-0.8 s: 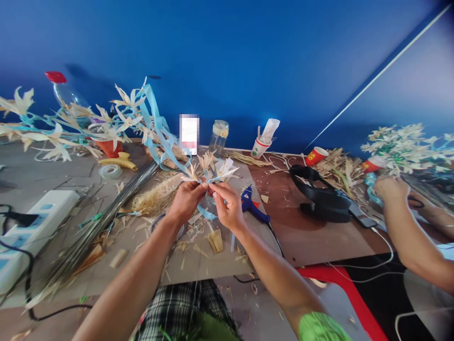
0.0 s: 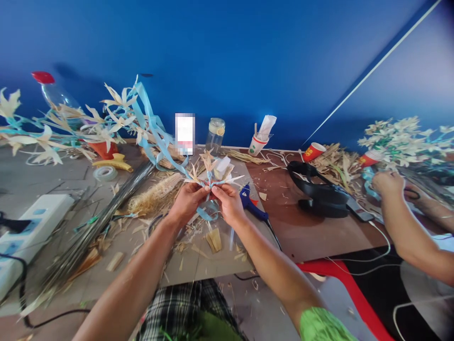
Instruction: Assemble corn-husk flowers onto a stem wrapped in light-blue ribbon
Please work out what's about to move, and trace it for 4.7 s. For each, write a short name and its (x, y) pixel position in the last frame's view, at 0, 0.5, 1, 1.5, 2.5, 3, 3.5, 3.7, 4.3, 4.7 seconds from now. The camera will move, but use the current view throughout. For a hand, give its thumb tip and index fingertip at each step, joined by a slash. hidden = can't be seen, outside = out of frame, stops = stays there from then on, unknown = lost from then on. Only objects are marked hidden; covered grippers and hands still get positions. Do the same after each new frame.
corn-husk flower stem with light-blue ribbon: (209, 182) (213, 183) (214, 186) (209, 183) (204, 182) (205, 181) (207, 184) (206, 181) (200, 178) (200, 175)
left hand: (213, 189)/(213, 189) (215, 191)/(212, 192) (216, 193)/(212, 189) (210, 188)/(205, 186) (204, 186)/(198, 183) (207, 188)/(206, 187) (210, 191)/(210, 189) (208, 186)/(206, 182) (205, 184)/(201, 182) (203, 183)/(199, 183)
right hand: (212, 187)/(210, 186) (213, 188)/(211, 191) (217, 186)/(217, 187) (217, 185)/(214, 185) (206, 195)/(207, 197) (214, 186)/(214, 192) (215, 186)/(214, 193) (216, 183)/(216, 192) (211, 186)/(216, 196) (212, 186)/(214, 197)

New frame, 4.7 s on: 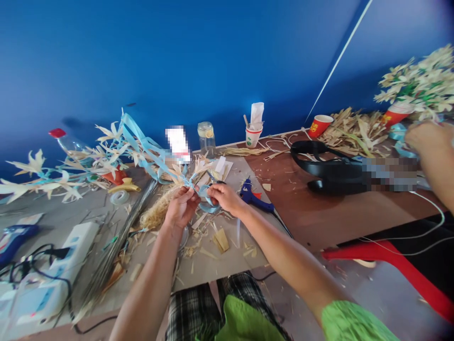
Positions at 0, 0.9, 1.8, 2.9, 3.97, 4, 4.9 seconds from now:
left hand: (196, 189)/(193, 190) (202, 191)/(200, 193) (199, 189)/(192, 189) (202, 189)/(197, 193) (195, 190)/(194, 190) (195, 190)/(195, 189) (200, 192)/(199, 198)
right hand: (206, 190)/(211, 200) (205, 195)/(205, 200) (205, 197)/(204, 203) (204, 200)/(204, 206) (208, 192)/(209, 198) (209, 192)/(209, 197) (204, 199)/(207, 204)

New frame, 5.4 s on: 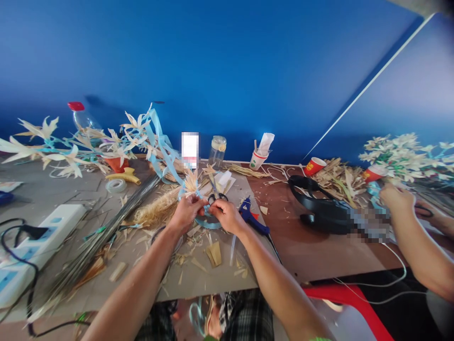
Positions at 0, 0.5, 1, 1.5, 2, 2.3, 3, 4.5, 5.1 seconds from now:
corn-husk flower stem with light-blue ribbon: (199, 192) (207, 189) (204, 192) (203, 192) (206, 192) (206, 192) (204, 192) (210, 189) (205, 193)
left hand: (209, 200)/(203, 207) (210, 199)/(211, 199) (207, 199)/(207, 201) (206, 198)/(208, 194) (206, 196)/(208, 196) (209, 200)/(206, 203) (213, 200)/(209, 204) (213, 199)/(214, 199) (210, 200)/(208, 201)

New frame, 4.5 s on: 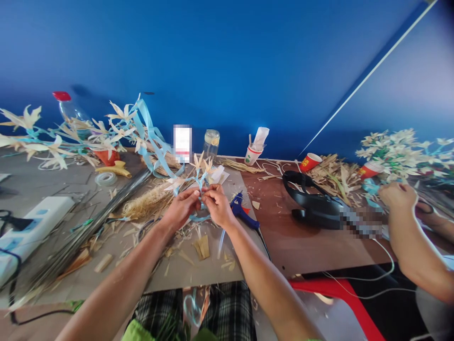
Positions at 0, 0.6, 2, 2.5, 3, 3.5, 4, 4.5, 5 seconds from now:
corn-husk flower stem with light-blue ribbon: (199, 183) (193, 187) (189, 188) (195, 185) (188, 184) stops
left hand: (201, 193)/(203, 193) (197, 193)/(196, 195) (194, 190)/(187, 194) (198, 195)/(200, 194) (198, 195)/(196, 197) stops
right hand: (203, 196)/(202, 201) (197, 202)/(196, 208) (193, 207)/(195, 213) (198, 200)/(197, 206) (200, 200)/(202, 205) (204, 196)/(205, 203) (206, 194)/(207, 201) (205, 195)/(206, 201) (221, 187)/(218, 182)

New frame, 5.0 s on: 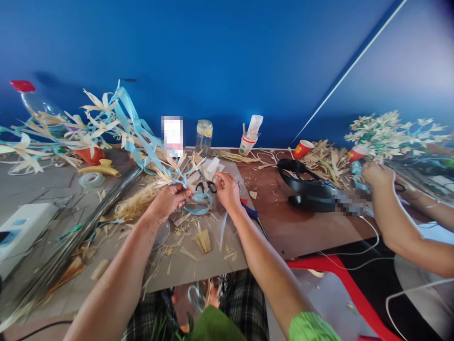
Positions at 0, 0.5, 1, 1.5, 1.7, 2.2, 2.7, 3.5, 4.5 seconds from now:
corn-husk flower stem with light-blue ribbon: (184, 182) (183, 182) (185, 183) (181, 180) (180, 182) (179, 180) (179, 179) (170, 178) (177, 179)
left hand: (196, 192)/(193, 194) (195, 195)/(193, 196) (194, 196)/(193, 199) (190, 194)/(190, 196) (190, 192)/(190, 196) (189, 190)/(189, 194) (188, 188)/(188, 194) (178, 183)/(179, 189) (186, 188)/(185, 190)
right hand: (217, 180)/(214, 175) (218, 182)/(212, 183) (217, 182)/(216, 189) (217, 182)/(214, 184) (216, 181)/(216, 190) (218, 189)/(210, 186) (216, 188)/(211, 186) (217, 188)/(209, 186) (226, 184)/(218, 182)

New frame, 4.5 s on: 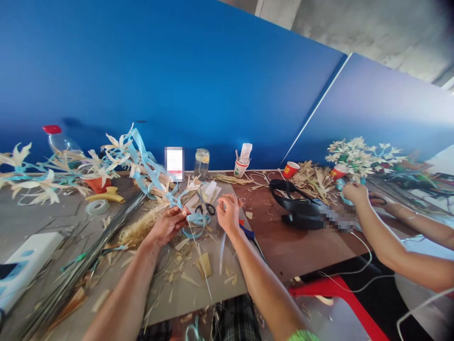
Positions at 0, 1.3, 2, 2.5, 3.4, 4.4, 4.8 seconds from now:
corn-husk flower stem with light-blue ribbon: (180, 204) (177, 202) (166, 205) (158, 211) (160, 212) stops
left hand: (188, 212)/(187, 213) (187, 212)/(187, 214) (173, 217)/(172, 218) (165, 222)/(166, 224) (168, 223)/(169, 225) stops
right hand: (224, 206)/(217, 205) (222, 205)/(215, 198) (196, 190)/(190, 189) (182, 200)/(180, 201) (186, 207)/(183, 207) (209, 194)/(211, 197) (208, 195)/(209, 195)

